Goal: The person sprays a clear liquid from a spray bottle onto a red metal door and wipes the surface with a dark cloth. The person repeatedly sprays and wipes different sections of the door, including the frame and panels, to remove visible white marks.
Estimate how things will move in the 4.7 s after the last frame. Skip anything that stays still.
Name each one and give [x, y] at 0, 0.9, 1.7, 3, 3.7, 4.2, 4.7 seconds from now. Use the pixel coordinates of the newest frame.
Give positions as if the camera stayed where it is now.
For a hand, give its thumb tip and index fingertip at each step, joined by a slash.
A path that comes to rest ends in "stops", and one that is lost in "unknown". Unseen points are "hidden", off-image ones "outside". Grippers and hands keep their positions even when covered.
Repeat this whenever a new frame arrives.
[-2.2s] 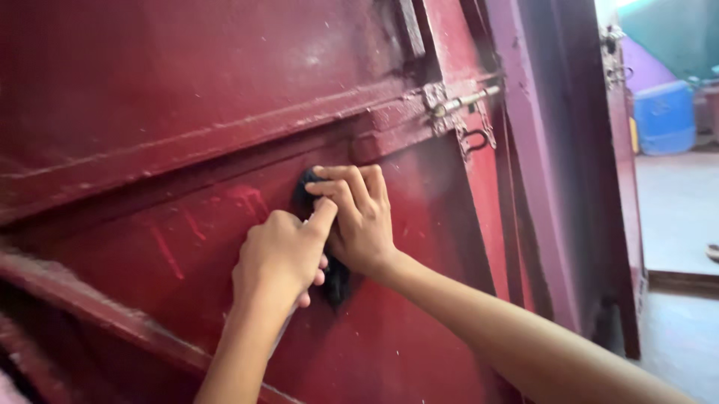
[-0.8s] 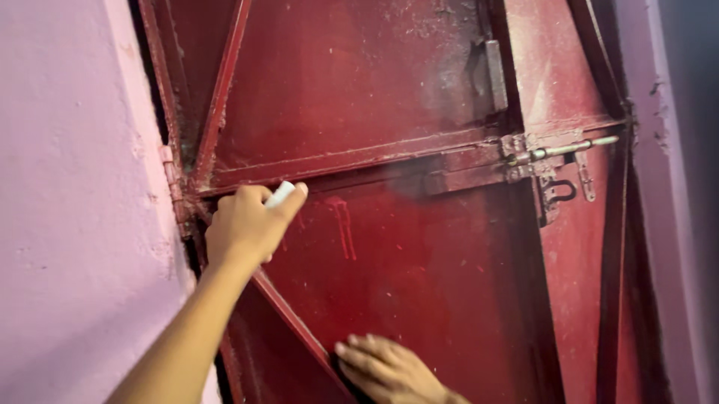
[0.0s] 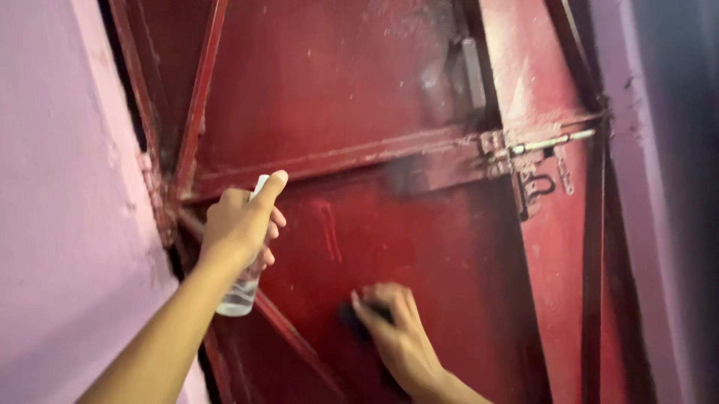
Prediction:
clear spray bottle with white nozzle: [247, 256] [340, 336] [365, 358] [370, 359] [368, 363] [359, 341] [343, 350]
dark cloth: [368, 323] [405, 369] outside outside outside outside outside
left hand: [283, 172]/[276, 228] [388, 271]/[370, 319] [408, 302]/[390, 350] [411, 301]/[394, 347] [415, 303]/[394, 347] [419, 283]/[390, 326] [402, 291]/[376, 332]
right hand: [368, 321]/[352, 302] [402, 360]/[391, 334] outside/[462, 376] outside outside outside [320, 374]/[320, 363]

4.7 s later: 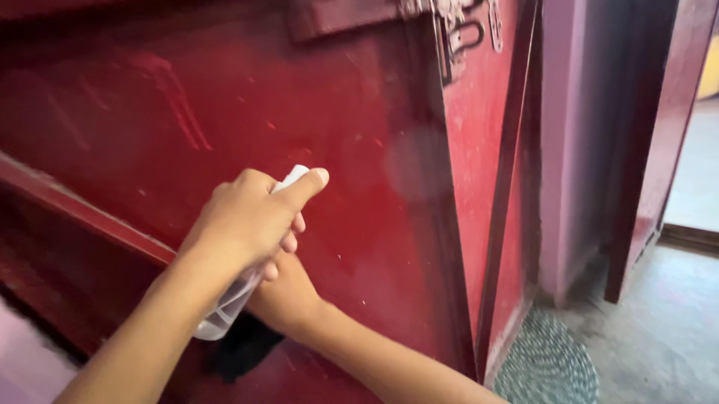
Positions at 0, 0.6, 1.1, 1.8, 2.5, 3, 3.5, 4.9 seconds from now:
clear spray bottle with white nozzle: [247, 267] [294, 356] [271, 396] [182, 399] [161, 397] outside outside outside
dark cloth: [245, 342] outside [287, 288] [191, 300] [136, 334] [191, 385] [31, 372] outside
left hand: [318, 177]/[292, 234] [346, 278]/[327, 333] [243, 299]/[284, 340] [109, 343]/[161, 341] [105, 380]/[134, 373] outside outside outside
right hand: [238, 284]/[234, 274] outside [276, 274]/[255, 259] [188, 303]/[154, 294] [142, 334]/[109, 319] [220, 395]/[182, 379] [115, 375]/[95, 356] outside

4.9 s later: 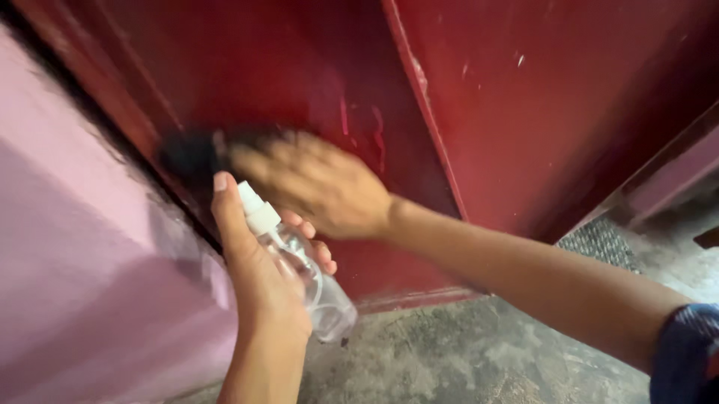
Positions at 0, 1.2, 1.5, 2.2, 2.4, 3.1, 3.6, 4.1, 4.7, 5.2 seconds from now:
clear spray bottle with white nozzle: [300, 269] [341, 69] [342, 74] [323, 93] [317, 103] [320, 95] [319, 119] [338, 142] [370, 233] [375, 199]
dark cloth: [219, 159] [423, 135] outside [443, 145] outside outside [394, 81] [369, 67] [447, 92] outside
left hand: [217, 188]/[282, 227] outside/[342, 1] outside/[337, 9] outside/[325, 24] outside/[315, 21] outside/[323, 26] outside/[324, 47] outside/[341, 88] [370, 113]/[384, 188] [392, 98]/[403, 183]
right hand: [305, 220]/[292, 206] [435, 166]/[412, 122] outside [454, 159]/[433, 111] outside outside [417, 103]/[397, 48] [403, 108]/[385, 57] [478, 99]/outside [413, 50]/outside

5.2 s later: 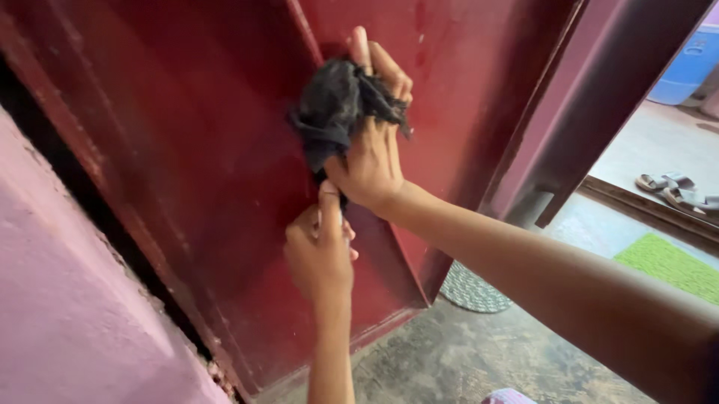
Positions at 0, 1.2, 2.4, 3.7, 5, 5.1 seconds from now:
clear spray bottle with white nozzle: [333, 245] [349, 283] [339, 348] [332, 325] [337, 332] [339, 332]
dark cloth: [337, 112] [340, 95] [281, 293] [302, 356] [312, 262] [303, 283]
left hand: [327, 177]/[348, 229] [322, 219]/[348, 254] [289, 298]/[320, 318] [267, 298]/[312, 301] [301, 285]/[321, 304] [302, 283]/[325, 309]
right hand: [327, 146]/[337, 106] [366, 82]/[339, 40] [312, 303]/[284, 299] [331, 341]/[325, 340] [337, 264]/[320, 260] [339, 285]/[326, 279]

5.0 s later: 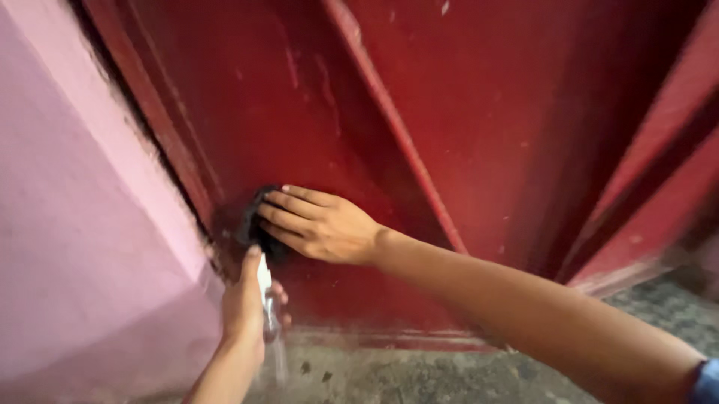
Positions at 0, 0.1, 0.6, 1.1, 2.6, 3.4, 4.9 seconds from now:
clear spray bottle with white nozzle: [271, 320] [272, 320] [281, 355] [266, 362] [250, 316] [239, 318] [241, 333]
dark cloth: [263, 222] [256, 244] [346, 323] [247, 233] [282, 234] [369, 324] [287, 306]
left hand: [254, 246]/[273, 278] [257, 244]/[275, 288] [279, 274]/[291, 316] [255, 289]/[269, 324] [247, 232]/[262, 281] [238, 234]/[252, 284] [210, 250]/[240, 293]
right hand: [296, 240]/[274, 225] [301, 268]/[289, 253] [367, 337]/[348, 327] [277, 245]/[249, 232] [320, 255]/[298, 238] [390, 346]/[381, 333] [325, 315]/[309, 314]

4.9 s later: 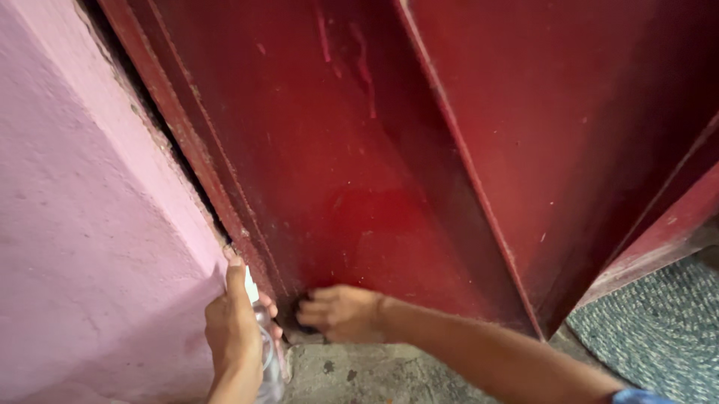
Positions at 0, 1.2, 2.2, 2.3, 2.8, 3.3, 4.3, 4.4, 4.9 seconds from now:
clear spray bottle with white nozzle: [264, 342] [319, 322] [311, 330] [314, 327] [313, 322] [278, 344] [286, 313] [297, 307] [346, 281]
dark cloth: [306, 314] [413, 266] [412, 260] [412, 261] [404, 264] [364, 309] [430, 328] [448, 335] [435, 233]
left hand: [232, 258]/[261, 302] [335, 233]/[336, 287] [391, 317]/[342, 327] [389, 324]/[338, 332] [384, 334]/[337, 328] [348, 345]/[319, 333] [343, 282]/[316, 306] [358, 275]/[327, 300] [381, 252]/[371, 281]
right hand: [344, 323]/[328, 322] [439, 280]/[422, 270] [437, 286]/[429, 270] [437, 286]/[429, 271] [429, 289]/[427, 276] [393, 333]/[377, 319] [466, 356]/[462, 343] [479, 355]/[477, 342] [472, 251]/[443, 231]

